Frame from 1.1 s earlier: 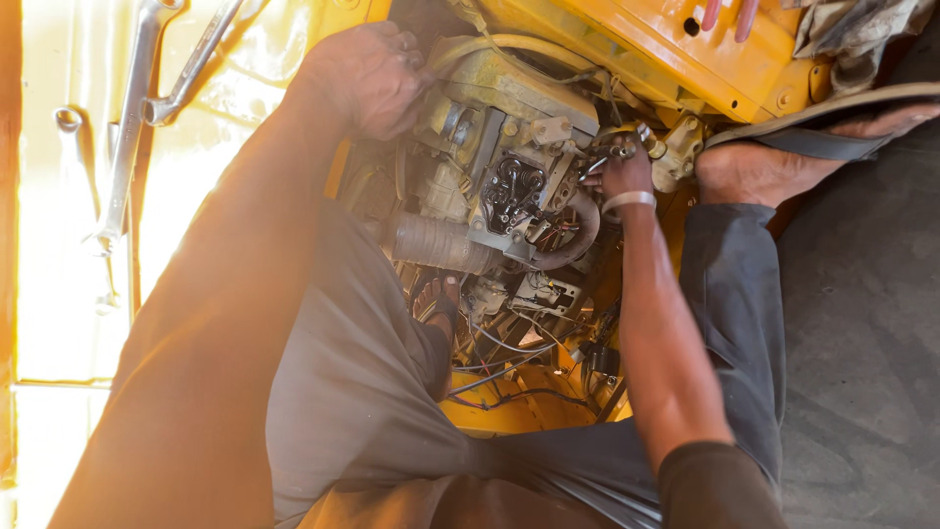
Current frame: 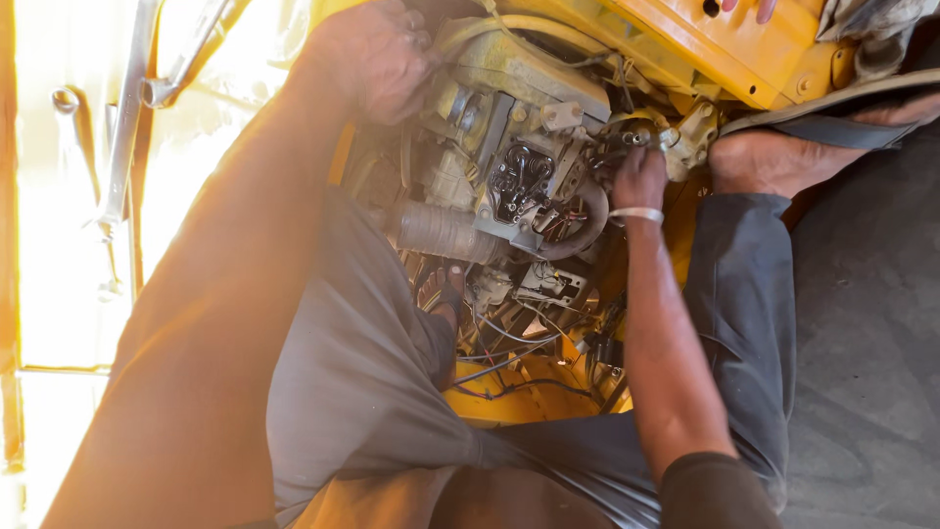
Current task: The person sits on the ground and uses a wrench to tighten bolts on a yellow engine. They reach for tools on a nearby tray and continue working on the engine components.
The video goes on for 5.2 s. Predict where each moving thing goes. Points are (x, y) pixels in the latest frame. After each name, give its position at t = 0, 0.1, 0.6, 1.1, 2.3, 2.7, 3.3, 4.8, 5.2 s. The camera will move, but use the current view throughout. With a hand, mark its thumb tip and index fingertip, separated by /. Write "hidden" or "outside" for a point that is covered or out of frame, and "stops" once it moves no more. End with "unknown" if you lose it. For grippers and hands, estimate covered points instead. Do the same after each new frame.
small chrome socket wrench: (640, 140) (628, 140) (643, 140) (631, 135) (600, 157) (596, 156) (625, 147) (632, 143) (629, 139)
left hand: (417, 89)/(408, 66) (417, 89)/(411, 69) (423, 93)/(415, 65) (416, 89)/(412, 60) (404, 92)/(383, 73) (400, 89)/(380, 72) (411, 98)/(393, 68) (418, 92)/(409, 68) (416, 90)/(404, 69)
right hand: (640, 145)/(637, 142) (632, 128)/(624, 129) (649, 139)/(653, 130) (629, 133)/(631, 133) (580, 166)/(576, 165) (576, 171)/(575, 170) (609, 158)/(606, 159) (620, 150)/(613, 151) (625, 123)/(611, 131)

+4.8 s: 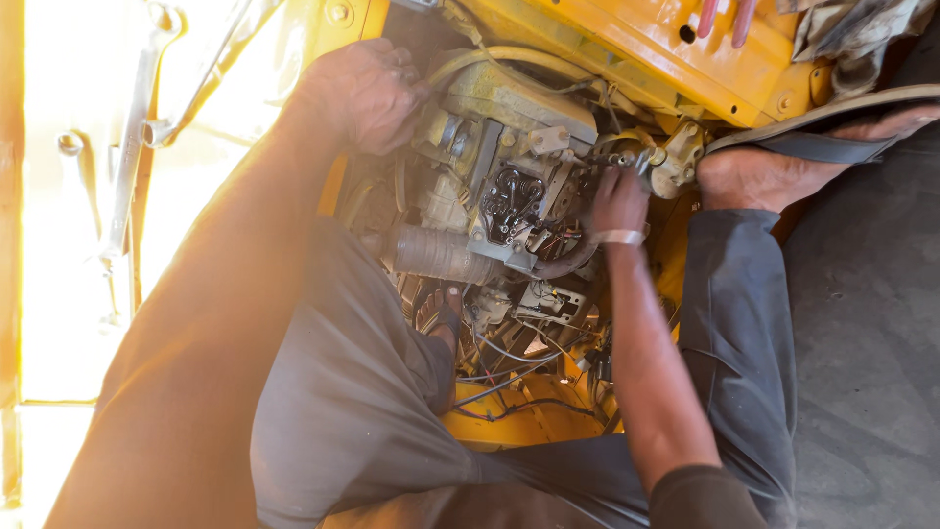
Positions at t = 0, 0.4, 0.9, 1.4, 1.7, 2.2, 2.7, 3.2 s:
left hand: (411, 122)/(401, 99) (408, 120)/(396, 100) (418, 121)/(416, 101) (427, 112)/(429, 90) (426, 108)/(429, 90) (409, 131)/(407, 95) (414, 121)/(407, 93) (409, 121)/(399, 96)
right hand: (611, 169)/(604, 170) (615, 143)/(602, 151) (595, 184)/(601, 166) (606, 148)/(591, 153) (614, 149)/(606, 154) (623, 165)/(612, 166) (595, 157)/(586, 155) (602, 155)/(594, 154)

